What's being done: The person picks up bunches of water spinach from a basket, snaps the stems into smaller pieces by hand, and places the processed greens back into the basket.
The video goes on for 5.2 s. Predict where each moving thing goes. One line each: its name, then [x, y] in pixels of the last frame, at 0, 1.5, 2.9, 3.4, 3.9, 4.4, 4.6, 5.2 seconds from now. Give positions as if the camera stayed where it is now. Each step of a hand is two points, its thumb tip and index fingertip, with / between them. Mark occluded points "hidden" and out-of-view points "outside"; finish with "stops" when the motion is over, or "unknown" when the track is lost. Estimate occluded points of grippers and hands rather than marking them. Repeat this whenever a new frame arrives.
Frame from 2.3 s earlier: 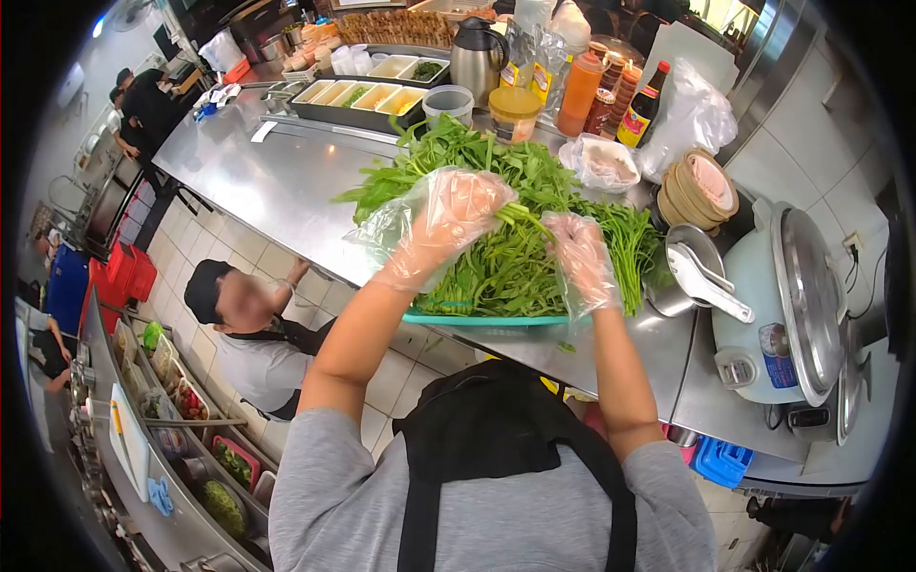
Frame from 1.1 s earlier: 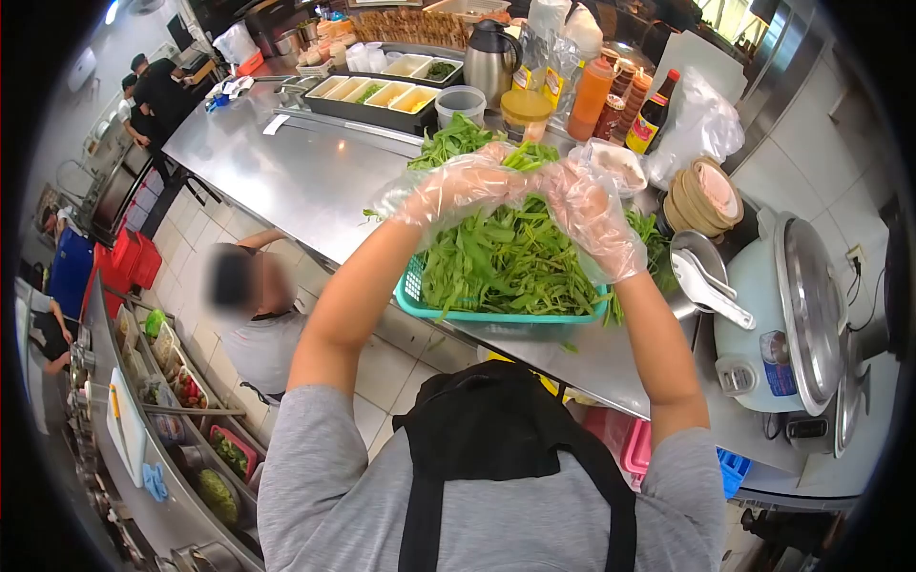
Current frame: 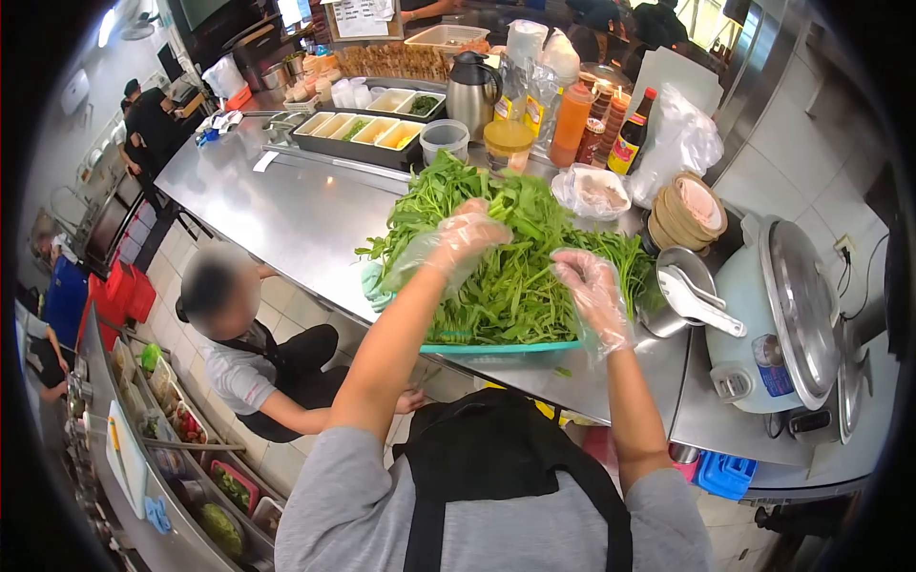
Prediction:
bunch of water spinach: [465, 229] [475, 245] [462, 245] [480, 232] [466, 227] [470, 260] [466, 247] [420, 183]
left hand: [507, 235]/[488, 217] [508, 249]/[483, 236] [523, 255]/[527, 206] [532, 234]/[523, 220] [512, 232]/[501, 215] [524, 274]/[535, 232] [508, 253]/[533, 219] [455, 159]/[451, 147]
right hand: [558, 267]/[554, 259] [531, 251]/[526, 221] [555, 247]/[551, 217] [541, 239]/[538, 228] [548, 236]/[543, 232] [550, 242]/[554, 239] [542, 254]/[550, 249] [568, 223]/[565, 206]

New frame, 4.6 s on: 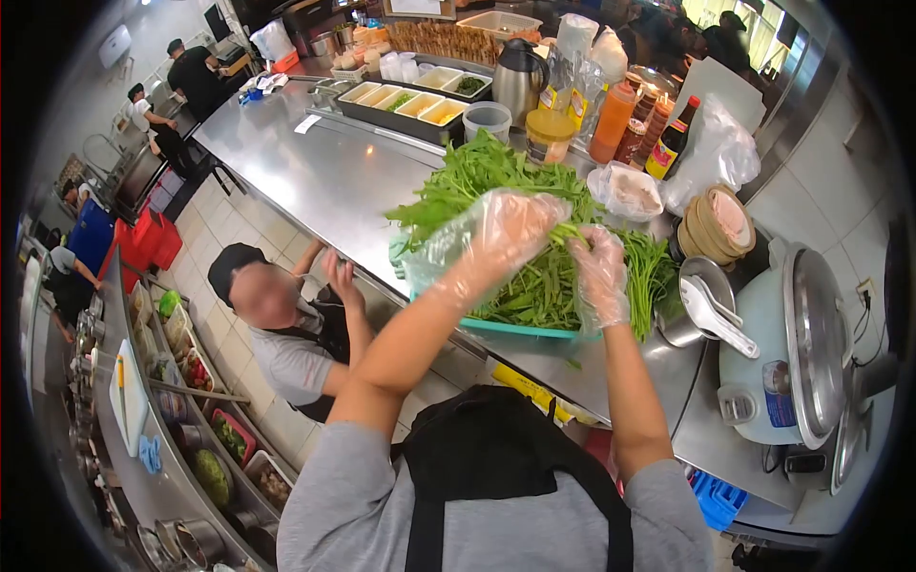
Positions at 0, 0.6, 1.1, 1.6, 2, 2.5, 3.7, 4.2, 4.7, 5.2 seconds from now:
bunch of water spinach: [494, 222] [455, 151] [504, 161] [514, 155] [492, 182] [496, 212] [501, 209] [507, 208] [505, 202] [509, 215]
left hand: [534, 233]/[563, 203] [492, 131]/[489, 121] [544, 162]/[543, 145] [568, 158]/[554, 130] [533, 183]/[529, 153] [533, 214]/[520, 199] [548, 211]/[534, 177] [553, 210]/[552, 183] [532, 198]/[528, 194] [540, 217]/[534, 203]
right hand: [567, 240]/[577, 237] [597, 214]/[596, 197] [582, 182]/[570, 161] [565, 163]/[564, 141] [594, 159]/[582, 152] [562, 257]/[575, 238] [593, 228]/[595, 197] [572, 234]/[573, 205] [561, 230]/[569, 204] [555, 241]/[560, 214]

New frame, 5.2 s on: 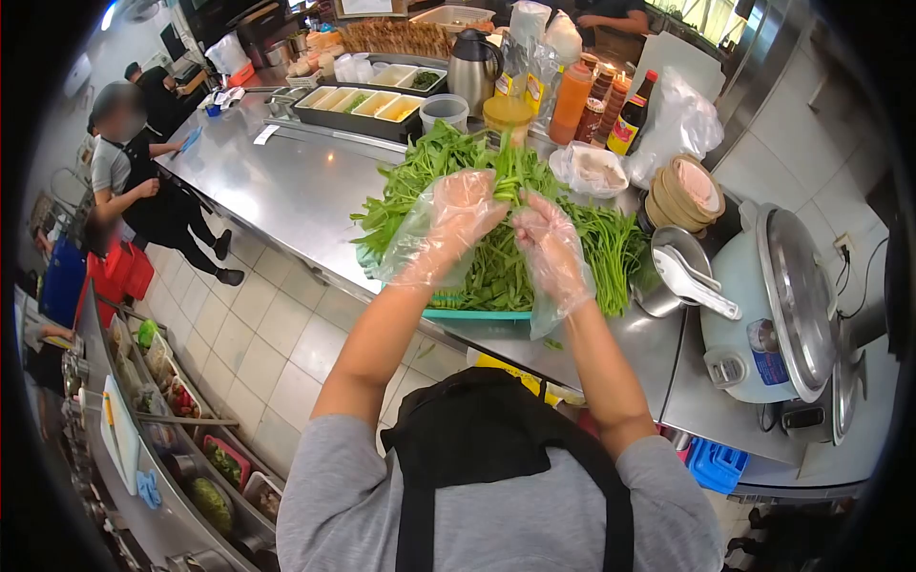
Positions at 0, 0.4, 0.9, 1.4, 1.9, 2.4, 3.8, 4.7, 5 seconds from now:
bunch of water spinach: [472, 200] [484, 198] [478, 201] [482, 190] [468, 173] [483, 166] [467, 185] [457, 176] [458, 219]
left hand: [503, 200]/[496, 186] [511, 212]/[508, 194] [502, 208]/[507, 167] [510, 198]/[508, 165] [502, 168]/[487, 162] [532, 175]/[532, 149] [499, 181]/[474, 174] [497, 162]/[492, 154] [509, 215]/[509, 208]
right hand: [521, 221]/[523, 194] [524, 210]/[532, 191] [544, 221]/[552, 204] [544, 229]/[549, 211] [569, 222]/[572, 209] [570, 173]/[567, 159] [511, 169]/[506, 166] [540, 227]/[558, 224] [544, 226]/[556, 222]

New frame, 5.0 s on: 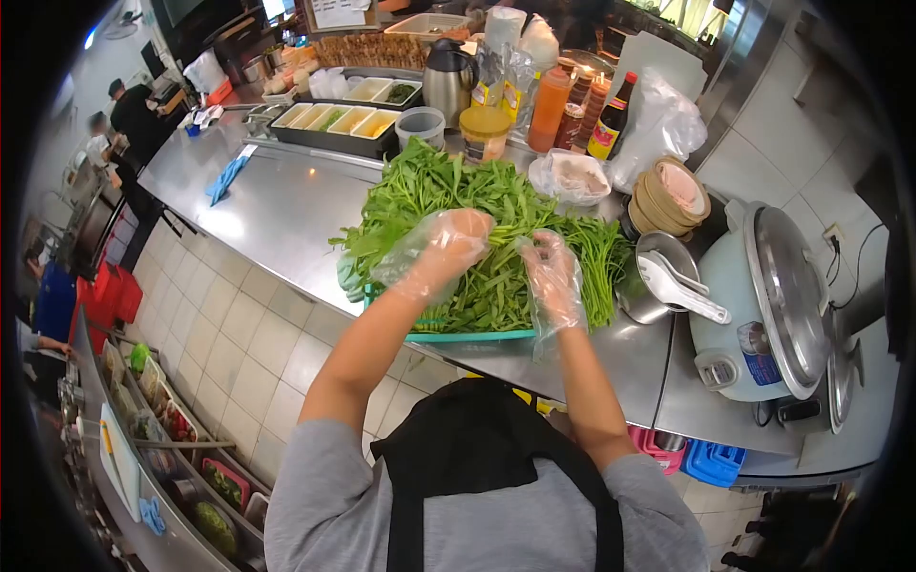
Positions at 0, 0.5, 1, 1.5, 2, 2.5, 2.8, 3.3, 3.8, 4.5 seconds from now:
bunch of water spinach: [437, 240] [422, 227] [425, 244] [424, 205] [422, 253] [442, 271] [426, 272] [455, 242] [441, 238] [439, 224]
left hand: [488, 233]/[488, 226] [449, 223]/[433, 216] [461, 232]/[443, 222] [464, 197]/[451, 185] [474, 250]/[470, 229] [474, 285]/[476, 251] [472, 271]/[469, 254] [493, 233]/[519, 195] [485, 239]/[485, 204] [488, 221]/[485, 185]
right hand: [525, 244]/[537, 238] [499, 238]/[488, 243] [470, 223]/[468, 213] [497, 240]/[498, 236] [524, 241]/[528, 250] [502, 249]/[495, 251] [512, 227]/[507, 225] [520, 239]/[519, 230] [519, 236]/[516, 238] [535, 249]/[527, 240]

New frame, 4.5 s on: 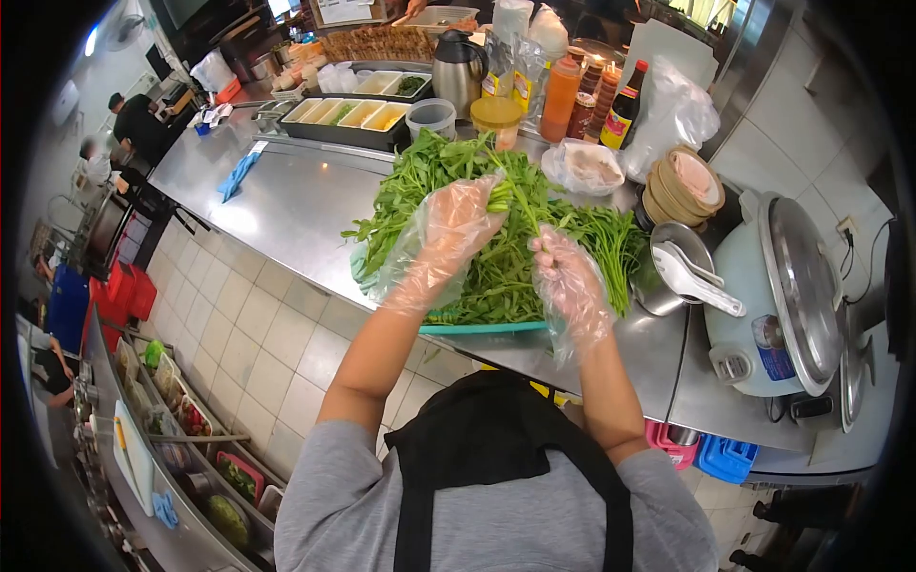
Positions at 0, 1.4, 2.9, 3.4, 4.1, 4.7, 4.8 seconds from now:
bunch of water spinach: [451, 214] [440, 218] [367, 170] [454, 173] [448, 167] [457, 175] [460, 180]
left hand: [500, 211]/[496, 175] [497, 216]/[500, 181] [404, 145]/[402, 134] [501, 179]/[480, 160] [481, 150]/[473, 148] [497, 165]/[490, 165] [498, 173]/[489, 164]
right hand: [548, 240]/[540, 230] [547, 232]/[545, 236] [481, 203]/[492, 207] [504, 175]/[508, 164] [496, 172]/[488, 149] [506, 192]/[508, 191] [507, 192]/[507, 189]

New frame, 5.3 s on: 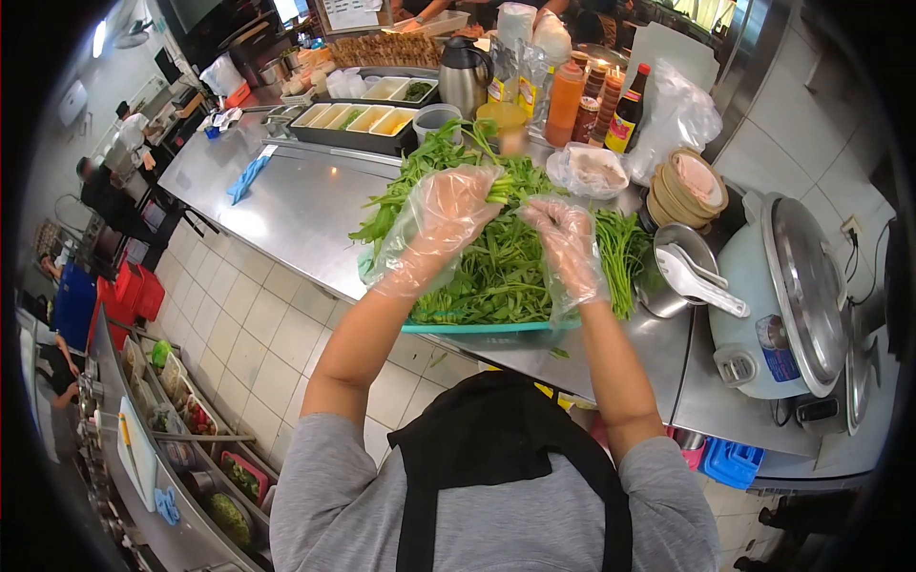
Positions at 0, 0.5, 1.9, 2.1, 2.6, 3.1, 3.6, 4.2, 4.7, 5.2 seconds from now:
bunch of water spinach: [451, 200] [454, 208] [417, 250] [414, 249] [454, 180] [433, 166] [449, 200] [434, 218] [404, 185] [423, 193]
left hand: [496, 200]/[491, 180] [502, 218]/[517, 185] [487, 277]/[479, 255] [487, 270]/[483, 247] [483, 165]/[477, 159] [460, 139]/[455, 118] [490, 206]/[505, 151] [470, 201]/[457, 180] [473, 197]/[486, 163] [477, 198]/[469, 169]
right hand: [527, 211]/[531, 206] [545, 219]/[544, 205] [562, 232]/[559, 213] [531, 215]/[526, 204] [515, 172]/[516, 141] [508, 201]/[506, 198] [521, 215]/[517, 215] [552, 201]/[541, 208] [540, 213]/[544, 214] [538, 219]/[531, 199]

